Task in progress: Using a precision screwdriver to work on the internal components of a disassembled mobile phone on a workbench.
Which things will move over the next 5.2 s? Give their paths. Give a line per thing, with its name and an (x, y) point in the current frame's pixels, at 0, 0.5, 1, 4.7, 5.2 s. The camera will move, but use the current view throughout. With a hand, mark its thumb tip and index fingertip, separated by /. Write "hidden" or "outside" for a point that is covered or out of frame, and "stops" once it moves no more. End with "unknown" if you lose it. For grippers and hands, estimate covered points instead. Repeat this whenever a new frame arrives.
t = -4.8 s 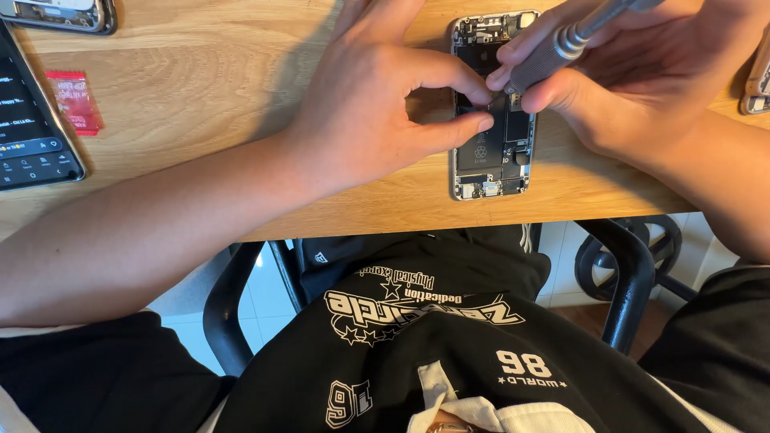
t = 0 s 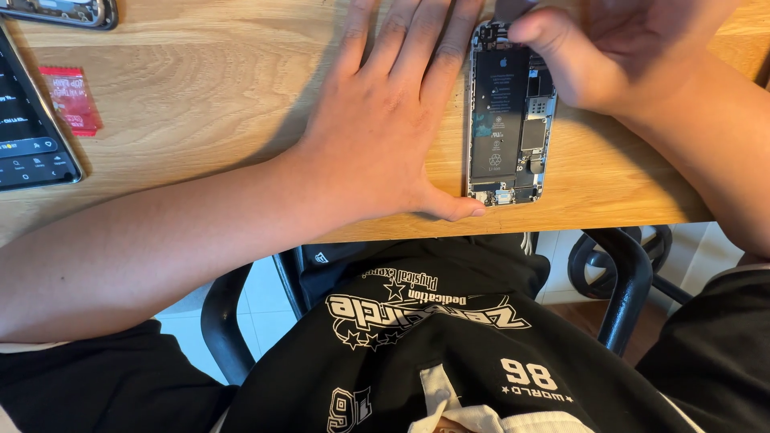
gray precision screwdriver: hidden hidden (612, 35) (576, 71) (551, 25)
opened phone with exposed black battery: (510, 114) (511, 113) (506, 87) hidden hidden
left hand: (485, 211)/(472, 0) (491, 220)/(495, 14) (484, 193)/(506, 6) unknown

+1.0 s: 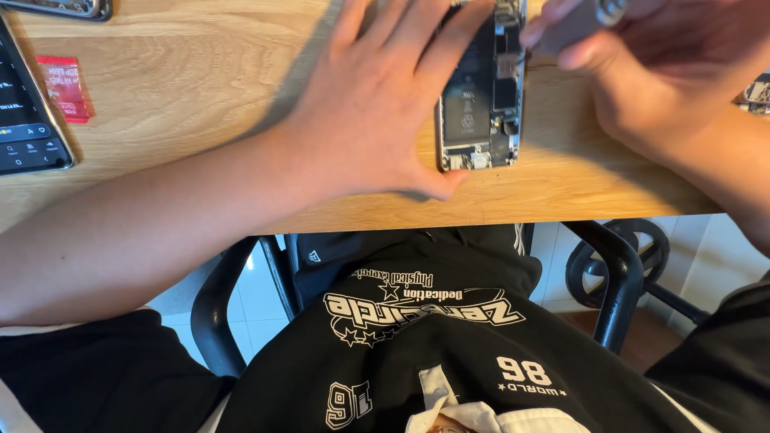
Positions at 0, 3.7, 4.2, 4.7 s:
gray precision screwdriver: (577, 24) (546, 59) (521, 16) (533, 17)
right hand: (569, 36)/(572, 44) (556, 77)/(583, 30) (508, 38)/(508, 28) (514, 47)/outside

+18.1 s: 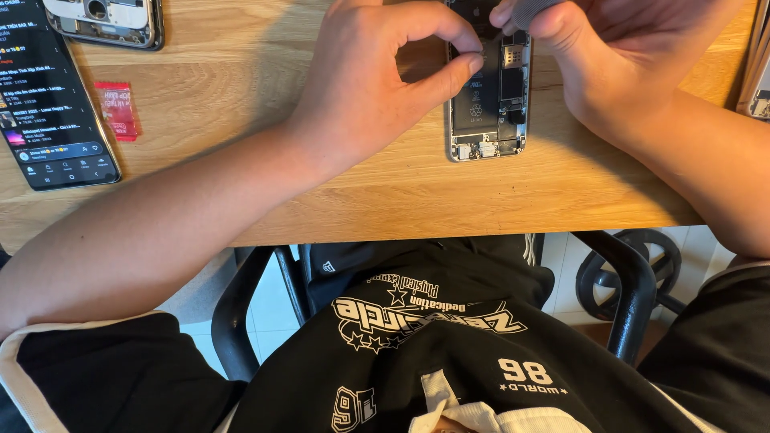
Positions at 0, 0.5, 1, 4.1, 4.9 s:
gray precision screwdriver: hidden hidden (549, 86) (537, 96) (548, 33)
opened phone with exposed black battery: (488, 71) (488, 71) (486, 78) (492, 76) (497, 94)
left hand: (482, 56)/(479, 59) (483, 61)/(480, 57) (477, 102)/(494, 34) (484, 129)/(460, 21) (493, 105)/(487, 72)

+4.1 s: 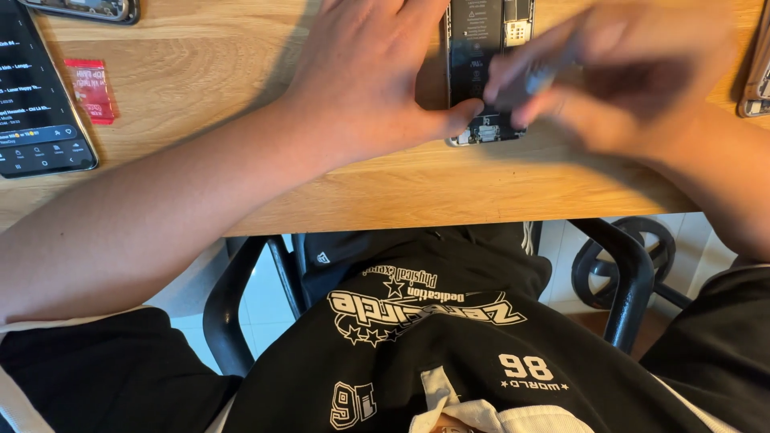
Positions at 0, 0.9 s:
gray precision screwdriver: (538, 76) (551, 7)
opened phone with exposed black battery: (490, 55) (495, 74)
left hand: (481, 113)/outside (491, 86)/(485, 50)
right hand: (521, 111)/(552, 95) (557, 11)/(546, 20)

